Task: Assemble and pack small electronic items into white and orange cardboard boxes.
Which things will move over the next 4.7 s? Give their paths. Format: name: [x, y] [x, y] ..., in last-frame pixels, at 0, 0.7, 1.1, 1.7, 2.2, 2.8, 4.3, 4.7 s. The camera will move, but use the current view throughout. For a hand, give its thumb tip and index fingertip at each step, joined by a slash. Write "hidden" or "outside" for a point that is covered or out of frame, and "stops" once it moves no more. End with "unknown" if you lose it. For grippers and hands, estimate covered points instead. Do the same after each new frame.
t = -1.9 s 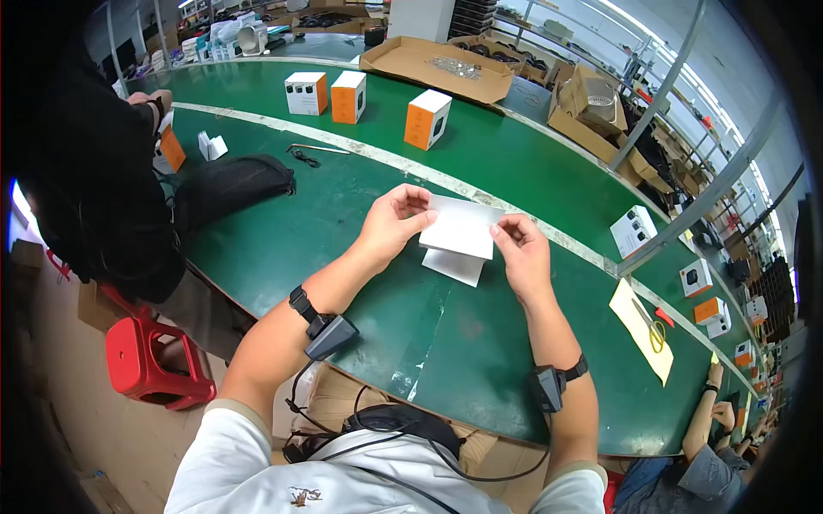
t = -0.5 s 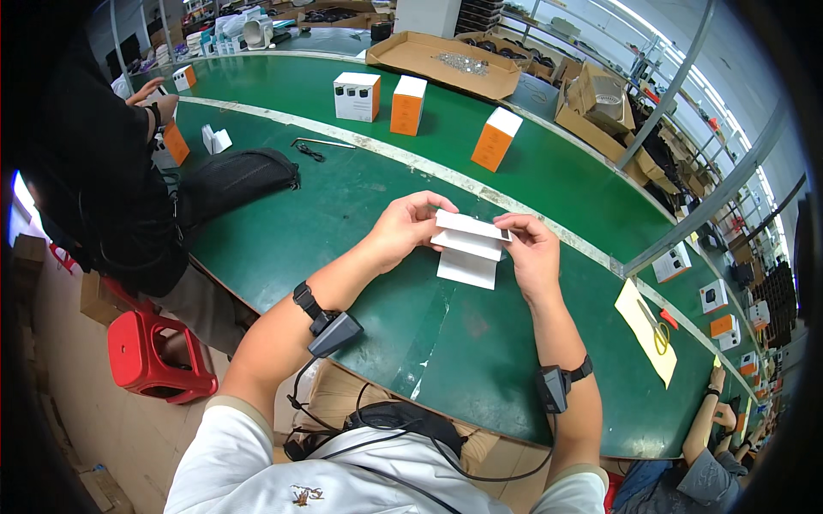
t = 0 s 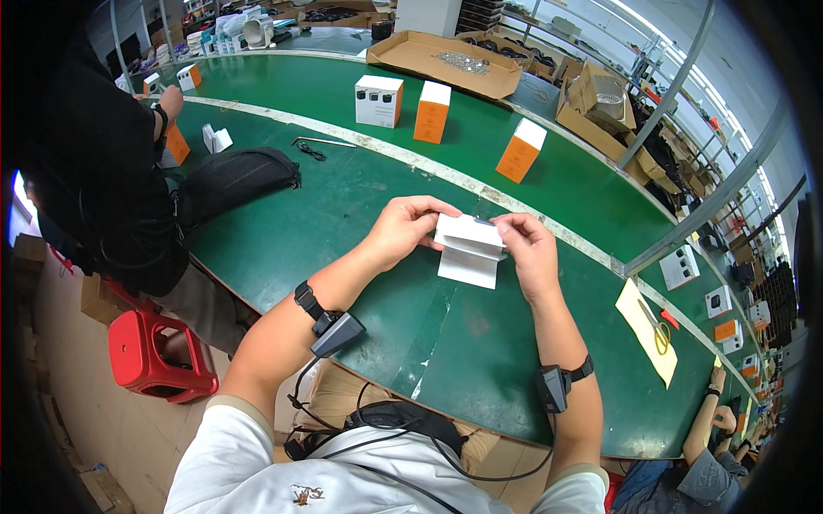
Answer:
white accordion-folded paper leaflet: [469, 248] [415, 224] [406, 220] [398, 217] [391, 214] [383, 217] [365, 218] [362, 216]
left hand: [443, 218]/[456, 213] [404, 203]/[401, 200] [398, 205]/[396, 200] [390, 202]/[388, 200] [388, 198]/[385, 196] [381, 198]/[378, 200] [356, 192]/[365, 191] [356, 217]/[362, 192]
right hand: [498, 227]/[498, 220] [429, 211]/[434, 206] [417, 206]/[421, 205] [406, 204]/[411, 204] [400, 200]/[406, 201] [390, 204]/[396, 203] [377, 200]/[382, 198] [381, 197]/[385, 195]

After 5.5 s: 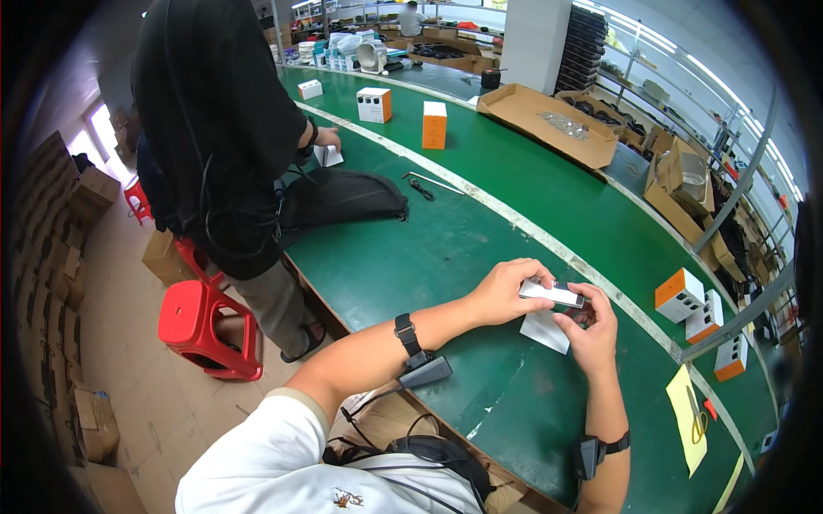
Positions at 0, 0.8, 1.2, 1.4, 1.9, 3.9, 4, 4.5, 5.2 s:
white accordion-folded paper leaflet: [549, 312] [547, 316] [546, 313] [548, 315] [547, 314] [544, 322] [543, 323] [539, 328] [536, 330]
left hand: [548, 306]/[547, 286] [549, 303]/[546, 291] [542, 302]/[540, 288] [541, 302]/[541, 289] [541, 304]/[542, 287] [531, 318]/[546, 289] [528, 317]/[541, 295] [526, 318]/[536, 302] [529, 336]/[547, 304]
right hand: [562, 312]/[571, 290] [568, 303]/[570, 301] [562, 307]/[567, 303] [562, 309]/[567, 304] [563, 310]/[569, 303] [553, 317]/[563, 310] [554, 318]/[563, 310] [547, 329]/[558, 313] [547, 330]/[556, 315]

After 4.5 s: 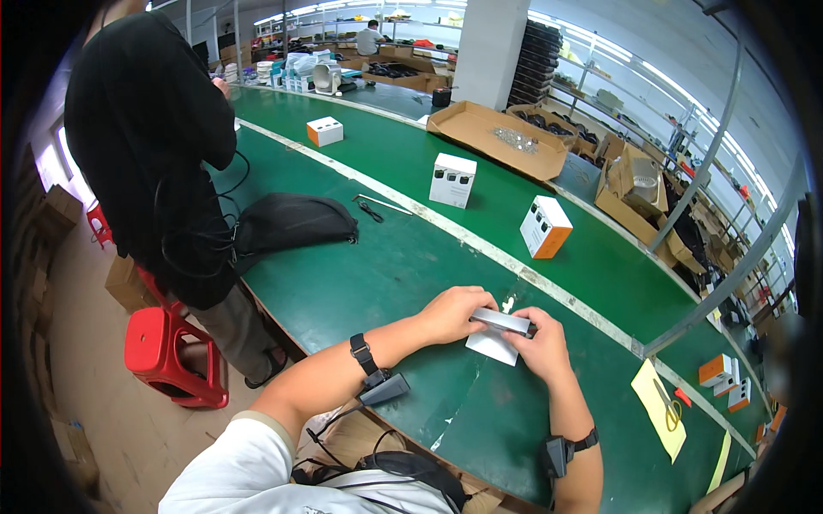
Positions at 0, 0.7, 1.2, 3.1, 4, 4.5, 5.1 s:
white accordion-folded paper leaflet: [498, 334] [495, 337] [494, 333] [496, 316] [489, 317] [490, 317] [479, 314]
left hand: [484, 326]/[492, 311] [488, 343]/[503, 311] [485, 316]/[492, 311] unknown

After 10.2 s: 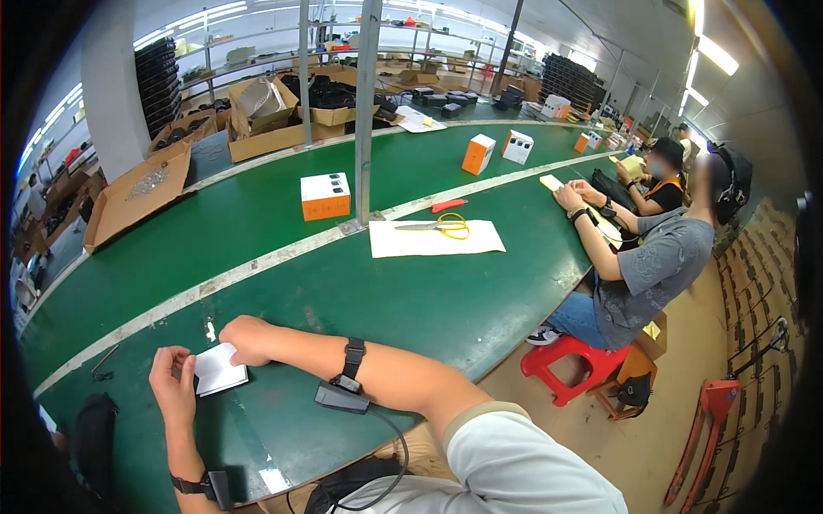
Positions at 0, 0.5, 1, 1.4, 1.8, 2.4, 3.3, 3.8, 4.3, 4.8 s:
white accordion-folded paper leaflet: [219, 369] [224, 372] [224, 372] [224, 372] [224, 372] [226, 372] [227, 373] [224, 378] [236, 364] [241, 359]
left hand: [192, 363]/[185, 363] [205, 373]/[198, 364] [206, 373]/[199, 366] [206, 372]/[199, 366] [206, 372]/[200, 366] [208, 372]/[202, 366] [208, 372]/[203, 366] [209, 376]/[204, 365] [218, 364]/[210, 354] [222, 359]/[214, 351]
right hand: [237, 365]/[232, 348] [240, 366]/[233, 348] [240, 365]/[234, 348] [240, 365]/[234, 348] [241, 366]/[234, 348] [242, 365]/[235, 349] [242, 366]/[236, 349] [243, 365]/[234, 348] [249, 357]/[253, 343] [255, 353]/[256, 338]

